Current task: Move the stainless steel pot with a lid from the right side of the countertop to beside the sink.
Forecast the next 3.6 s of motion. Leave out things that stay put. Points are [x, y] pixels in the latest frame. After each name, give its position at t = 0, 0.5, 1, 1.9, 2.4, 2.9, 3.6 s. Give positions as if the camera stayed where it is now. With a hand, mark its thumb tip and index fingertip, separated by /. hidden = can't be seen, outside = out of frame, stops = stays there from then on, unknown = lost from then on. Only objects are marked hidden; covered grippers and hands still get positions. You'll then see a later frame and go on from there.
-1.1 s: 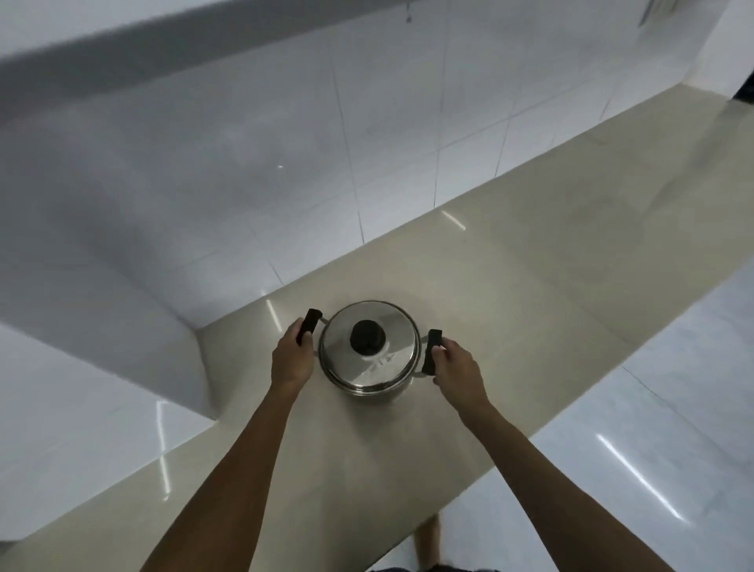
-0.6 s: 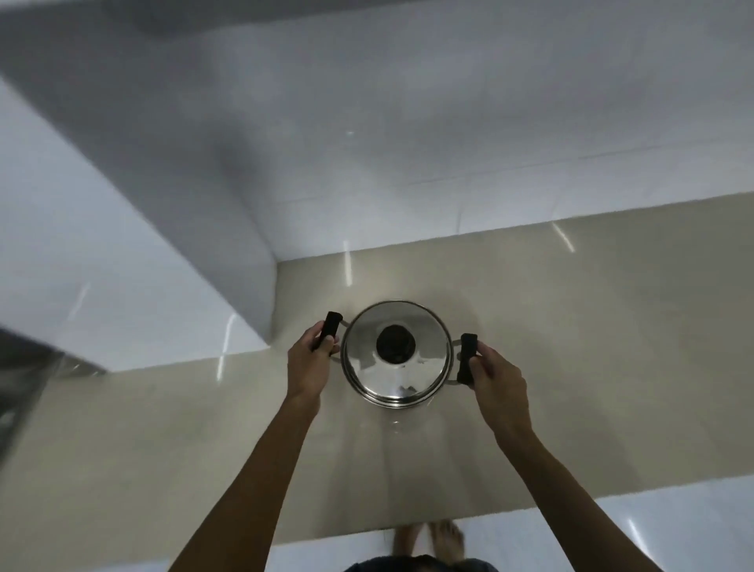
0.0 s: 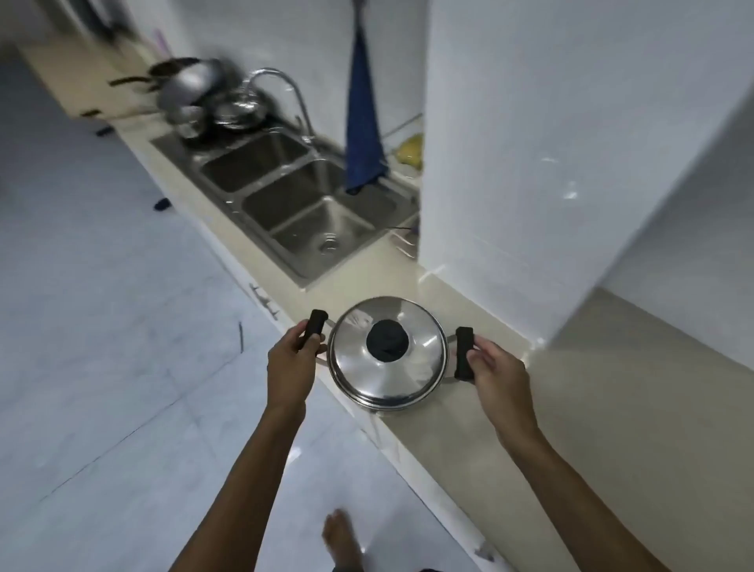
stainless steel pot with lid: [388, 353] [169, 257] [121, 159] [166, 122] [176, 122] stops
left hand: [317, 337]/[320, 319] [98, 248]/[105, 243] [68, 152]/[73, 156] [137, 119]/[143, 117] [149, 123]/[154, 120] stops
right hand: [476, 355]/[465, 338] [237, 232]/[241, 228] [173, 143]/[161, 137] [199, 119]/[201, 117] [204, 120]/[207, 117] stops

